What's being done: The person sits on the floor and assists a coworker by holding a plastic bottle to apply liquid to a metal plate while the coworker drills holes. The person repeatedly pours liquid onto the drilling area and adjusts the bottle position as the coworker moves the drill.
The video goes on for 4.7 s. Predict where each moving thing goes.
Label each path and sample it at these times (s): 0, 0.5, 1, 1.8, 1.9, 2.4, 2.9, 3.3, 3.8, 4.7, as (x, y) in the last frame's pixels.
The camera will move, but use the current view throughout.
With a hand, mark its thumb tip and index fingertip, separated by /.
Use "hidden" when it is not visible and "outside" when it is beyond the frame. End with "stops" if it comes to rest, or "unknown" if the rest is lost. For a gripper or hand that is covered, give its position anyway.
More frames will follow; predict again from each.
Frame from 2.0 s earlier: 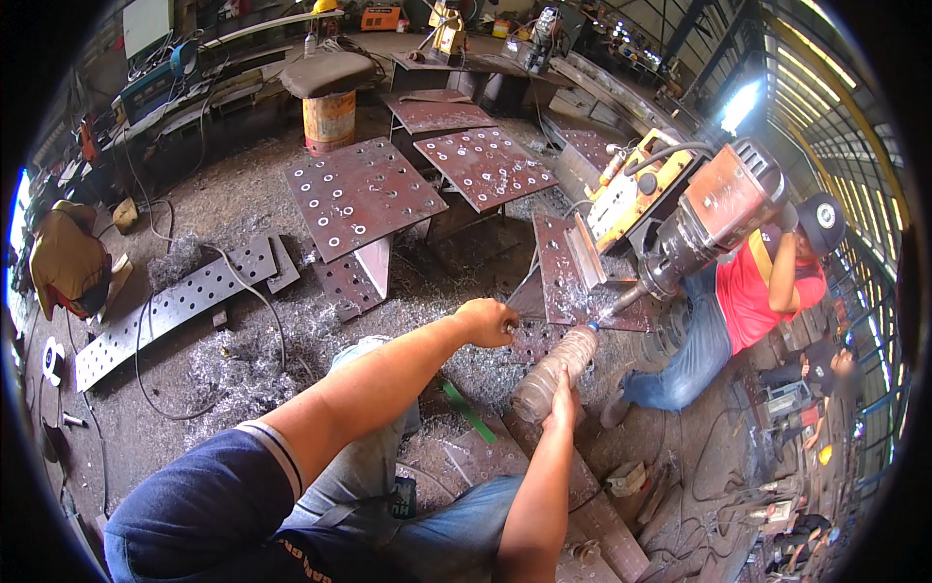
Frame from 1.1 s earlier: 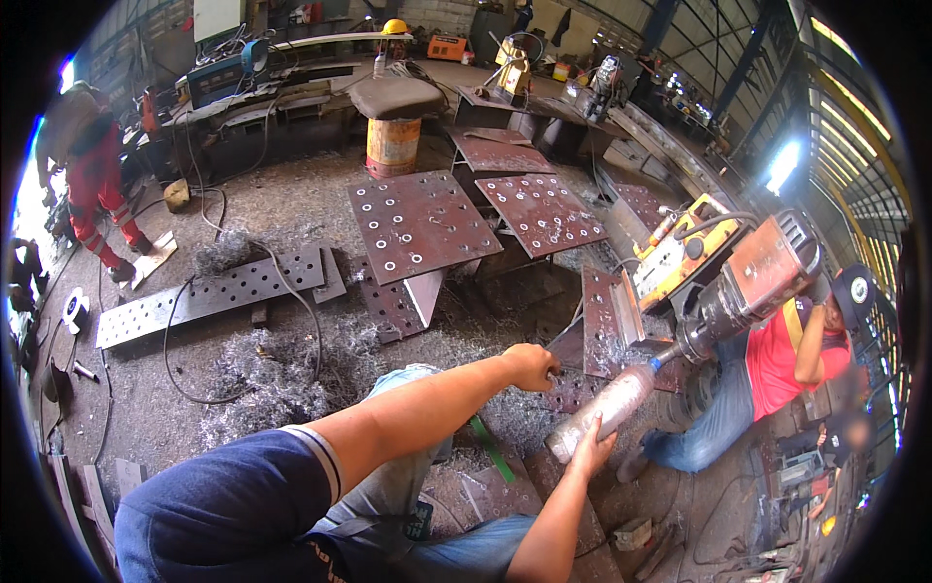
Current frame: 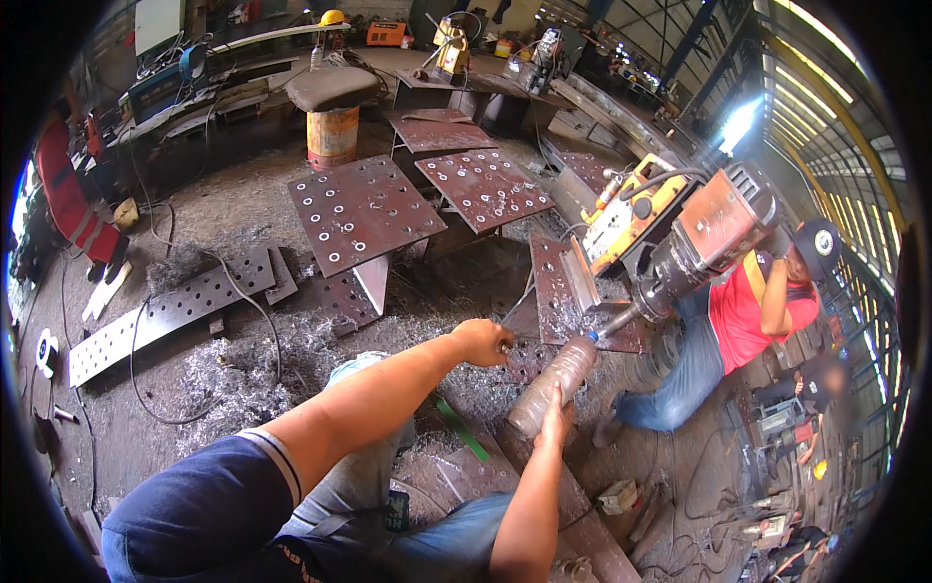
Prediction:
clear plastic bottle with blue cap: (553, 385) (550, 390) (550, 391) (583, 378) (583, 379) (577, 381) (552, 388) (552, 392) (552, 394) (560, 353)
left hand: (506, 362)/(506, 347) (505, 362)/(511, 348) (503, 361)/(509, 348) (507, 359)/(511, 349) (507, 359)/(512, 347) (509, 360)/(513, 350) (505, 359)/(508, 349) (507, 360)/(510, 348) (506, 360)/(510, 347) (482, 358)/(487, 344)
right hand: (558, 383)/(558, 391) (561, 386)/(555, 394) (560, 385)/(555, 395) (574, 384)/(593, 397) (575, 385)/(594, 397) (570, 384)/(588, 398) (559, 383)/(558, 392) (562, 384)/(555, 394) (560, 386)/(558, 396) (544, 363)/(557, 371)

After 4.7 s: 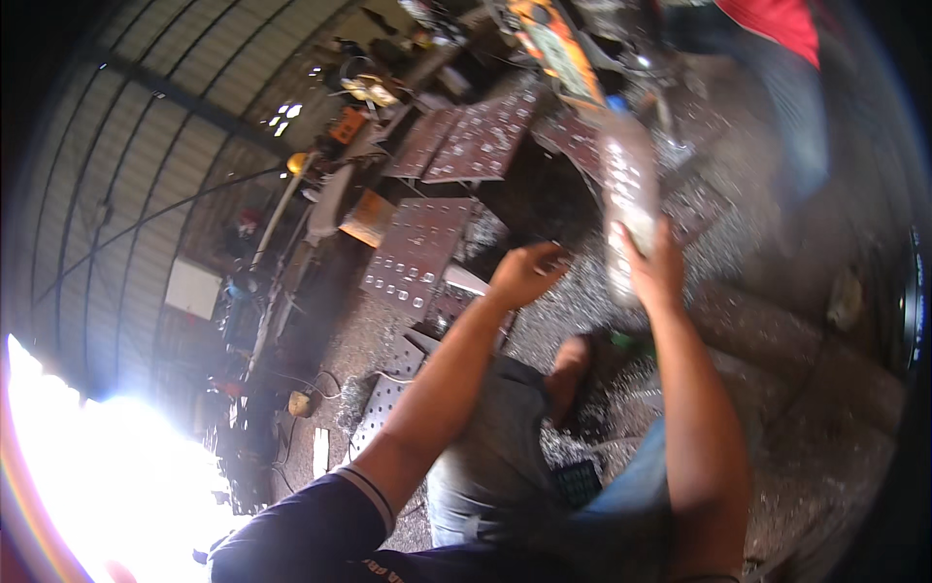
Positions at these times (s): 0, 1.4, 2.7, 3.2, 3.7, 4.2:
clear plastic bottle with blue cap: (628, 201) (679, 235) (677, 206) (681, 208) (684, 198) (673, 207)
left hand: (566, 273)/(565, 255) (596, 287)/(597, 272) (573, 262)/(573, 254) (569, 266)/(565, 256) (567, 246)/(562, 236) (503, 227)/(495, 197)
right hand: (617, 226)/(649, 220) (681, 222)/(687, 233) (667, 226)/(705, 222) (675, 226)/(700, 225) (681, 223)/(702, 219) (662, 227)/(693, 220)

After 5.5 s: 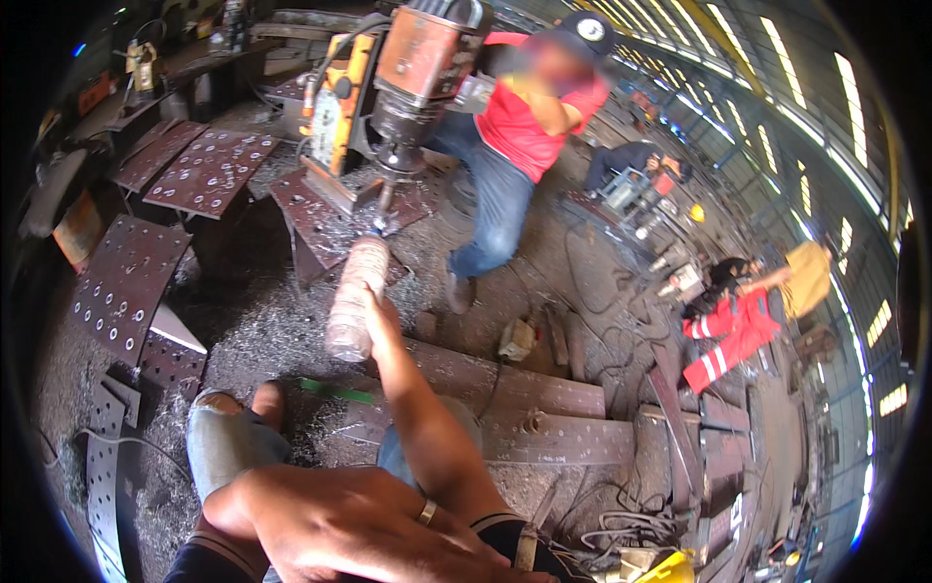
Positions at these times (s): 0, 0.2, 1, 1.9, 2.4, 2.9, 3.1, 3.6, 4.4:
clear plastic bottle with blue cap: (357, 296) (370, 282) (377, 264) (333, 291) (367, 303) (369, 280) (365, 272) (375, 274) (369, 285)
white cigarette: hidden hidden hidden (370, 344) (211, 248) (206, 248) (212, 248) (212, 242) (205, 248)
left hand: outside/(529, 581) outside outside (354, 488)/(397, 361) (202, 248)/(211, 242) (192, 248)/(206, 244) (193, 250)/(205, 246) (200, 249)/(206, 247) (203, 251)/(207, 247)
right hand: (362, 286)/(357, 293) (371, 283)/(378, 287) (365, 285)/(397, 279) (365, 288)/(370, 288) (370, 294)/(374, 303) (364, 292)/(385, 289) (353, 296)/(384, 284) (360, 293)/(390, 288) (358, 299)/(383, 297)

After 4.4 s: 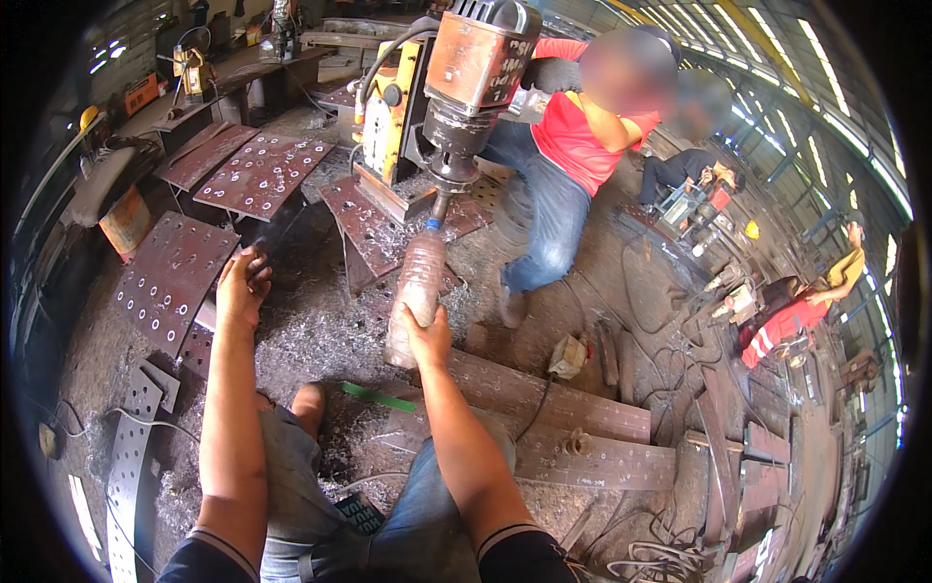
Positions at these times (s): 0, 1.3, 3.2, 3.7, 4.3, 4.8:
clear plastic bottle with blue cap: (417, 294) (413, 314) (406, 311) (413, 314) (414, 314) (411, 294)

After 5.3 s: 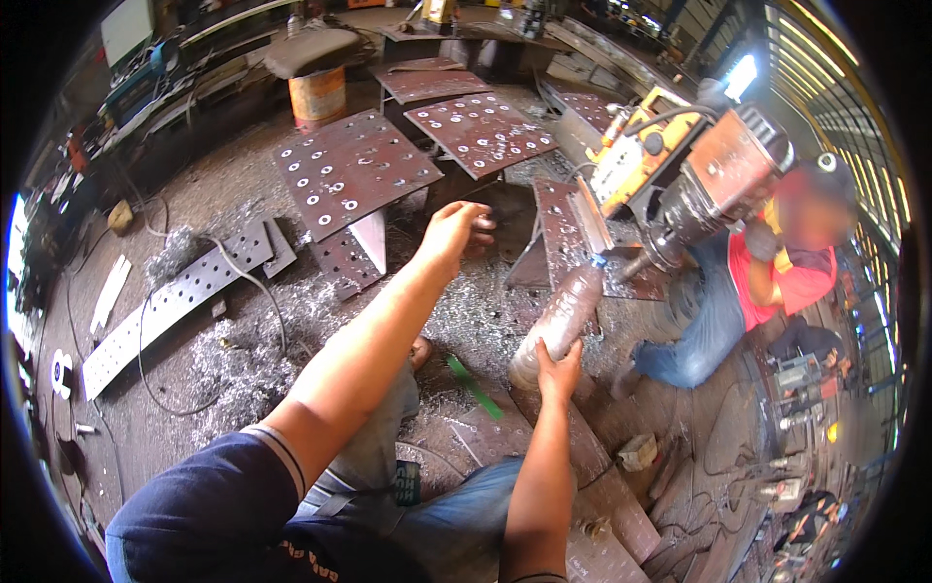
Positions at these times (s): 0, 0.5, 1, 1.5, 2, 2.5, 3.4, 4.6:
clear plastic bottle with blue cap: (559, 322) (543, 332) (513, 333) (520, 329) (613, 366) (598, 367) (528, 312) (496, 231)
flat green strip: (475, 386) (475, 386) (475, 386) (475, 386) (475, 386) (475, 386) (475, 386) (590, 324)
left hand: (482, 207)/(485, 212) (511, 224)/(513, 227) (510, 227)/(509, 229) (517, 225)/(517, 229) (515, 226)/(515, 230) (485, 205)/(490, 206) (568, 308)/(553, 255) (520, 241)/(486, 189)
right hand: (538, 340)/(574, 335) (523, 358)/(559, 331) (495, 366)/(522, 332) (497, 359)/(529, 327) (593, 377)/(616, 369) (596, 369)/(608, 375) (520, 333)/(545, 315) (561, 366)/(560, 373)

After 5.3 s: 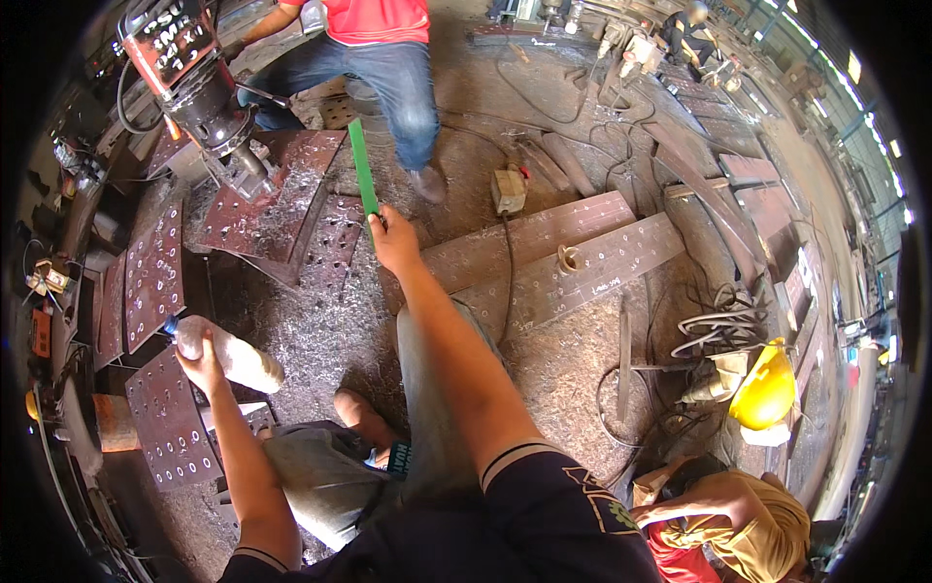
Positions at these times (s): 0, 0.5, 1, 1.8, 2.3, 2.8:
clear plastic bottle with blue cap: (226, 354) (224, 373) (233, 362) (219, 343) (187, 371) (175, 373)
flat green strip: (363, 171) (374, 215) (376, 207) (304, 206) (259, 263) (252, 247)
white cigarette: hidden hidden hidden (176, 342) (155, 393) (147, 400)
left hand: (205, 331)/(180, 340) (203, 345)/(179, 359) (215, 340)/(185, 359) (215, 319)/(183, 331) (183, 345)/(156, 374) (170, 354)/(145, 390)
right hand: (371, 217)/(376, 219) (364, 254)/(370, 254) (395, 247)/(397, 234) (353, 221)/(345, 211) (312, 245)/(305, 237) (297, 262)/(288, 253)

